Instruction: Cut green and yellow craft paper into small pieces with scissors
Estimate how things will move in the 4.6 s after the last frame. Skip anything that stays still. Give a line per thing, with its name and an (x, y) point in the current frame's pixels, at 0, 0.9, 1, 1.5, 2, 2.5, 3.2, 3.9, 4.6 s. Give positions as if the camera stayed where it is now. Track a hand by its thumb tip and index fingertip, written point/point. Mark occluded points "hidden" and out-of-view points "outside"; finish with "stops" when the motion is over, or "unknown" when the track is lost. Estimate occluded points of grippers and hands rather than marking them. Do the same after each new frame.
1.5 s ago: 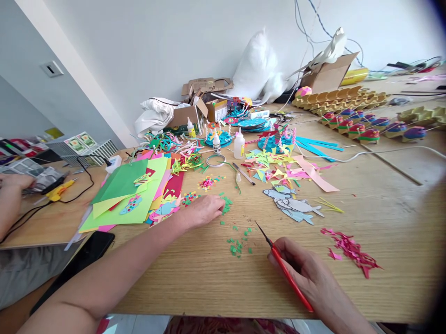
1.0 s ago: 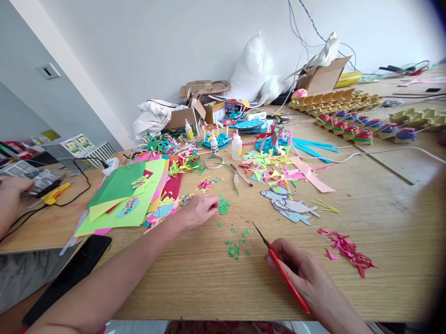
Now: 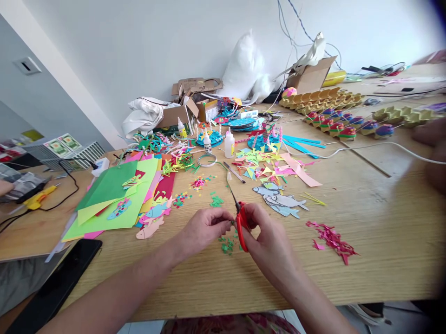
red-handled scissors: (240, 221) (244, 248) (244, 247) (245, 249) (246, 257) (246, 260) (244, 238) (242, 238) (251, 230)
small green paper piece: (233, 222) (226, 215) (227, 214) (227, 217) (225, 221) (220, 224) (229, 242) (229, 244) (233, 230)
left hand: (236, 224)/(236, 227) (229, 214)/(226, 220) (230, 215)/(227, 221) (230, 219)/(227, 225) (226, 221)/(223, 225) (219, 222)/(216, 224) (229, 244)/(227, 245) (227, 246)/(226, 248) (234, 234)/(230, 243)
right hand: (238, 223)/(237, 219) (236, 238)/(241, 249) (236, 238)/(241, 248) (236, 240)/(243, 252) (236, 244)/(245, 258) (236, 251)/(246, 266) (234, 240)/(235, 237) (231, 242)/(233, 238) (237, 231)/(241, 228)

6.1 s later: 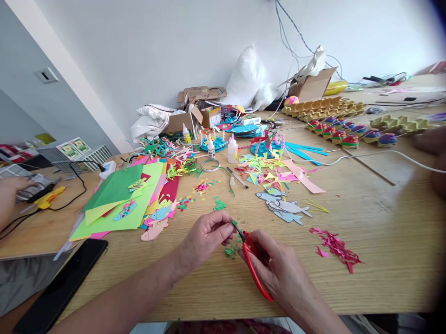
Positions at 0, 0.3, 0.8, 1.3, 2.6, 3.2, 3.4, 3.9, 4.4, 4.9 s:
red-handled scissors: (252, 256) (251, 258) (253, 264) (260, 258) (243, 235) (252, 232) (252, 232) (252, 255) (252, 258) (252, 261)
small green paper piece: (234, 223) (233, 225) (231, 228) (227, 230) (234, 237) (237, 235) (237, 234) (229, 225) stops
left hand: (237, 226)/(234, 234) (235, 226)/(230, 234) (231, 226)/(227, 234) (227, 233)/(224, 233) (234, 241)/(238, 247) (236, 239)/(236, 246) (235, 238)/(236, 245) (232, 226)/(229, 232) (233, 233)/(231, 237) (231, 233)/(231, 237)
right hand: (243, 248)/(250, 257) (243, 250)/(252, 262) (243, 252)/(251, 265) (243, 253)/(251, 258) (236, 235)/(239, 235) (240, 234)/(244, 231) (240, 233)/(243, 230) (244, 249)/(251, 257) (244, 251)/(248, 257) (246, 252)/(248, 257)

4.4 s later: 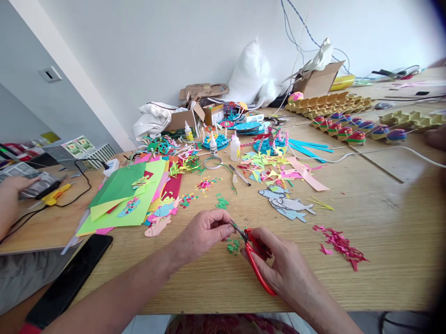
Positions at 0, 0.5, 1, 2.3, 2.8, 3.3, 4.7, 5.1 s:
red-handled scissors: (254, 254) (255, 257) (257, 258) (263, 249) (264, 248) (263, 248) (260, 235) (252, 235)
left hand: (235, 229)/(234, 234) (234, 230)/(233, 234) (230, 229)/(228, 234) (200, 217)/(205, 220) (207, 222)/(212, 221) (220, 213)/(220, 213) (240, 227)/(235, 227) (242, 233)/(236, 233)
right hand: (247, 247)/(250, 253) (249, 249)/(251, 253) (250, 249)/(254, 259) (257, 245)/(264, 253) (258, 245)/(264, 253) (258, 245)/(265, 253) (245, 235)/(249, 229) (243, 236)/(244, 233)

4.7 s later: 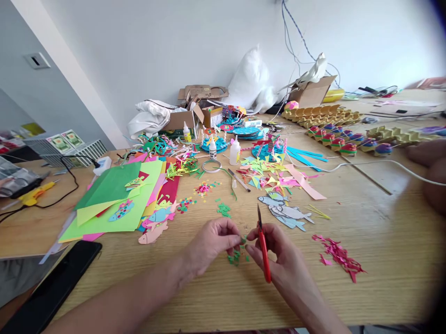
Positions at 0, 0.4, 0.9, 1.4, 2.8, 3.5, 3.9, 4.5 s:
red-handled scissors: (263, 245) (255, 245) (256, 242) (258, 244) (261, 245) (262, 246) (260, 246) (265, 233)
left hand: (244, 237)/(238, 236) (246, 243)/(239, 243) (240, 246)/(239, 249) (240, 245)/(244, 251) (224, 217)/(227, 210) (221, 206)/(225, 209) (220, 204)/(224, 203) (221, 209)/(223, 210)
right hand: (248, 245)/(252, 239) (246, 245)/(246, 242) (248, 244)/(249, 240) (250, 244)/(250, 241) (251, 243)/(253, 243) (256, 246)/(254, 245) (254, 246)/(253, 243) (258, 233)/(258, 231)

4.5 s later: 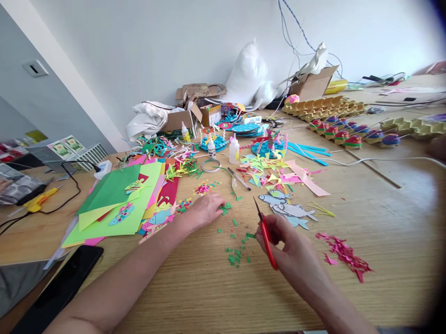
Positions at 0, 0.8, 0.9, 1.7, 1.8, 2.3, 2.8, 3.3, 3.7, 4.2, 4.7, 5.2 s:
red-handled scissors: (266, 234) (238, 203) (238, 203) (243, 204) (243, 204) (243, 205) (238, 203) (233, 194) (233, 196) (233, 198) (235, 198) (254, 244)
small green paper piece: (250, 236) hidden hidden hidden hidden hidden (228, 205) (225, 204) (223, 203) (224, 205) (226, 207) (225, 214)
left hand: (220, 210)/(223, 211) (222, 210)/(223, 213) (220, 207)/(222, 211) (222, 207)/(224, 211) (220, 205)/(224, 208) (221, 206)/(223, 205) (224, 209)/(229, 208) (221, 204)/(222, 205) (219, 202)/(220, 204) (220, 203)/(221, 205) (223, 206)/(224, 209) (224, 215)/(222, 220)
right hand: (259, 234)/(258, 232) (238, 205)/(239, 206) (238, 206)/(238, 207) (243, 206)/(242, 205) (242, 206)/(242, 205) (239, 210)/(240, 207) (229, 208)/(234, 203) (225, 201)/(228, 194) (227, 203)/(231, 197) (226, 204)/(230, 198) (223, 205)/(230, 198) (238, 232)/(244, 240)

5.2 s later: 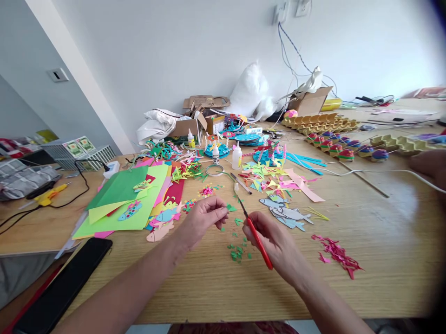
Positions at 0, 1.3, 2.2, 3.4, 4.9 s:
red-handled scissors: (256, 236) (252, 256) (258, 256) (249, 230) (251, 256)
small green paper piece: (231, 209) (236, 220) (233, 239) (239, 226) (237, 223)
left hand: (230, 210)/(228, 214) (234, 220)/(234, 223) (232, 239)/(230, 242) (234, 232)/(240, 238) (239, 229)/(236, 232)
right hand: (242, 225)/(247, 233) (239, 243)/(248, 256) (243, 256)/(250, 257) (241, 229)/(243, 229) (244, 247)/(247, 253)

